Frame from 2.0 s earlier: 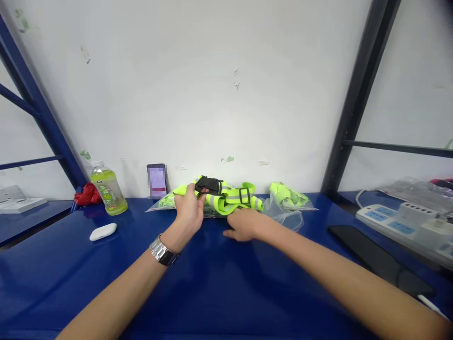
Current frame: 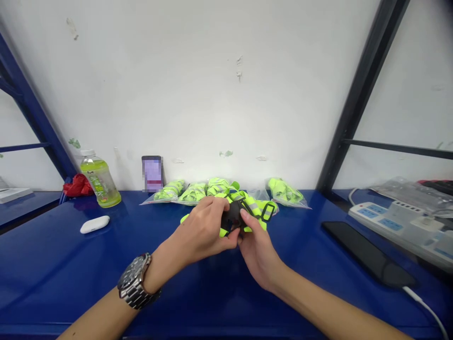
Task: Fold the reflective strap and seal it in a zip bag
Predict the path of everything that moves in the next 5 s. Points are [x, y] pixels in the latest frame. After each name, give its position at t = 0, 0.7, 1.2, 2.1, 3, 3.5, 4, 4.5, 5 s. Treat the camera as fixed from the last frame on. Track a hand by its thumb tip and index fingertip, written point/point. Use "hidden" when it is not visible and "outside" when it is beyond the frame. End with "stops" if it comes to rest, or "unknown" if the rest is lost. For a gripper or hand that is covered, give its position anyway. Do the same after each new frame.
neon yellow reflective strap: [237, 213] [235, 215] [232, 218] [231, 214] [216, 220] [212, 224] [231, 223] [233, 220] [234, 221]
left hand: [233, 225]/[231, 211] [234, 240]/[234, 232] [228, 244]/[224, 225] [248, 238]/[251, 246] [216, 212]/[215, 211] [220, 237]/[223, 231] [229, 236]/[237, 232] [224, 247]/[221, 250] [225, 265]/[224, 251]
right hand: [244, 210]/[234, 212] [251, 223]/[241, 225] [237, 246]/[234, 236] [241, 228]/[237, 230] [233, 248]/[230, 243] [237, 251]/[236, 242] [228, 259]/[226, 248] [227, 237]/[220, 230] [244, 233]/[239, 221]

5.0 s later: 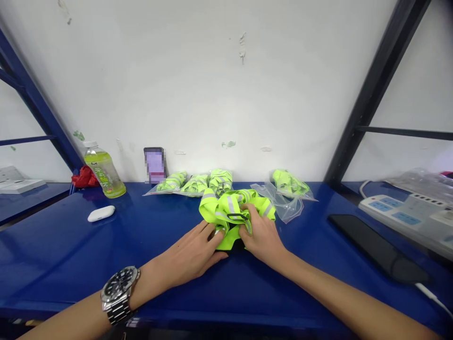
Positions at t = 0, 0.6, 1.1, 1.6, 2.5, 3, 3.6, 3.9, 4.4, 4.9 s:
neon yellow reflective strap: [235, 213] [235, 210] [231, 212] [253, 216] [247, 215] [251, 211] [248, 210] [245, 209] [246, 216] [244, 214]
left hand: [225, 256]/[225, 242] [222, 244]/[227, 241] [221, 234]/[223, 232] [248, 231]/[256, 221] [232, 247]/[232, 246] [236, 220]/[228, 231] [240, 244]/[233, 234] [232, 238]/[232, 230] [228, 222]/[229, 222] [231, 217]/[227, 219]
right hand: [245, 225]/[240, 214] [245, 238]/[236, 234] [243, 234]/[240, 239] [249, 253]/[255, 264] [244, 244]/[248, 252] [244, 231]/[240, 216] [242, 243]/[246, 233] [243, 239]/[248, 233] [246, 220]/[246, 221] [238, 234]/[245, 216]

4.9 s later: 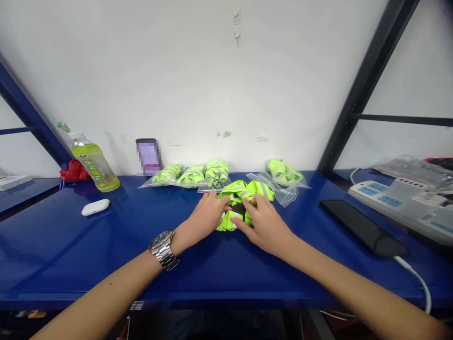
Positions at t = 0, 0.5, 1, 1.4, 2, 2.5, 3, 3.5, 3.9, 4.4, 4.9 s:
neon yellow reflective strap: [241, 201] [240, 201] [234, 201] [226, 211] [232, 209] [230, 206] [230, 205] [230, 204] [230, 203] [235, 195] [236, 192]
left hand: [228, 205]/[224, 208] [228, 231]/[230, 219] [212, 222]/[219, 226] [213, 205]/[206, 216] [215, 211]/[211, 215] [226, 226]/[215, 222] [220, 231]/[214, 225] [214, 220]/[216, 217] [221, 222]/[218, 221] [231, 202]/[227, 196] [224, 193]/[245, 194]
right hand: [235, 220]/[242, 203] [241, 210]/[244, 200] [240, 220]/[237, 220] [238, 203]/[239, 214] [226, 232]/[241, 219] [232, 218]/[238, 215] [236, 213]/[243, 214] [231, 230]/[230, 201] [233, 224]/[230, 202] [233, 204]/[232, 191] [227, 214]/[230, 190]

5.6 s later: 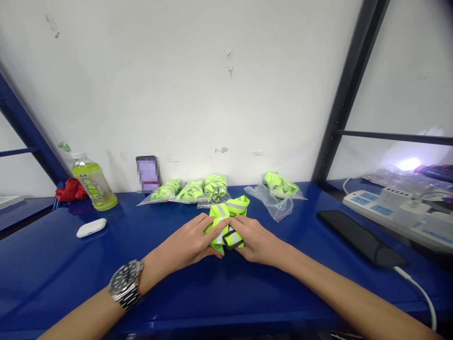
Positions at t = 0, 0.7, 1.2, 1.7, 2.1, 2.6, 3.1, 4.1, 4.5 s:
left hand: [218, 248]/[232, 222] [223, 243]/[220, 238] [229, 234]/[220, 235] [222, 223]/[219, 217] [224, 248]/[224, 216] [224, 237]/[218, 231] [230, 234]/[212, 238] [225, 219]/[225, 220] [228, 248]/[222, 224]
right hand: [235, 243]/[226, 235] [232, 249]/[224, 224] [235, 233]/[229, 229] [231, 219]/[233, 224] [233, 215]/[230, 209] [228, 247]/[228, 220] [233, 226]/[239, 233] [230, 212]/[224, 209] [229, 213]/[230, 219]

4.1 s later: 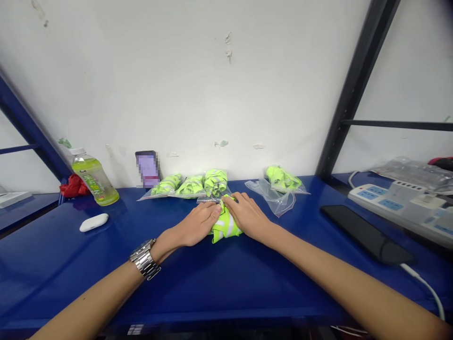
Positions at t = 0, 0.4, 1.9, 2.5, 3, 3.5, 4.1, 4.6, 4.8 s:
neon yellow reflective strap: [225, 221] [228, 223] [238, 217] [241, 213] [238, 218] [245, 234] [254, 238] [249, 226] [246, 225]
left hand: [223, 213]/[225, 214] [227, 241]/[222, 218] [229, 217]/[234, 198] [249, 244]/[238, 191] [229, 220]/[238, 201] [243, 238]/[252, 220] [244, 253]/[266, 228] [244, 236]/[249, 208] [240, 232]/[248, 208]
right hand: [229, 206]/[224, 203] [228, 207]/[229, 213] [232, 231]/[238, 207] [239, 219]/[244, 205] [232, 213]/[226, 196] [259, 268]/[235, 238] [276, 258]/[240, 231] [246, 238]/[238, 217] [244, 234]/[239, 216]

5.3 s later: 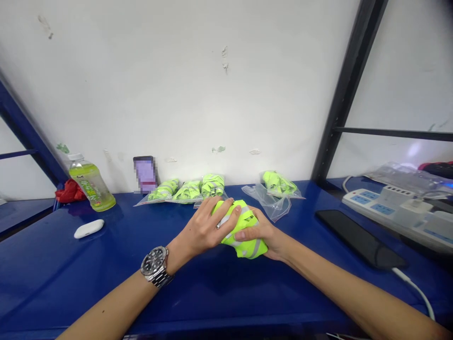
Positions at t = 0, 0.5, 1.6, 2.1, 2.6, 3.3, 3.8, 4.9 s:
neon yellow reflective strap: [241, 228] [239, 229] [285, 182] [261, 208] [259, 217] [257, 228] [252, 243] [246, 220]
empty clear zip bag: [270, 202] [270, 202] [253, 191] [219, 172] [229, 205] [208, 206] [193, 220] [207, 201]
left hand: [226, 220]/[238, 212] [226, 236]/[243, 210] [246, 187]/[247, 184] [233, 190]/[233, 190] [224, 223]/[235, 199] [230, 244]/[243, 202] [225, 254]/[251, 201] [226, 223]/[225, 222]
right hand: [237, 240]/[230, 213] [234, 237]/[230, 212] [280, 183]/[279, 173] [253, 212]/[249, 197] [254, 224]/[243, 210] [253, 235]/[240, 222] [244, 246]/[230, 216] [242, 208]/[236, 213]

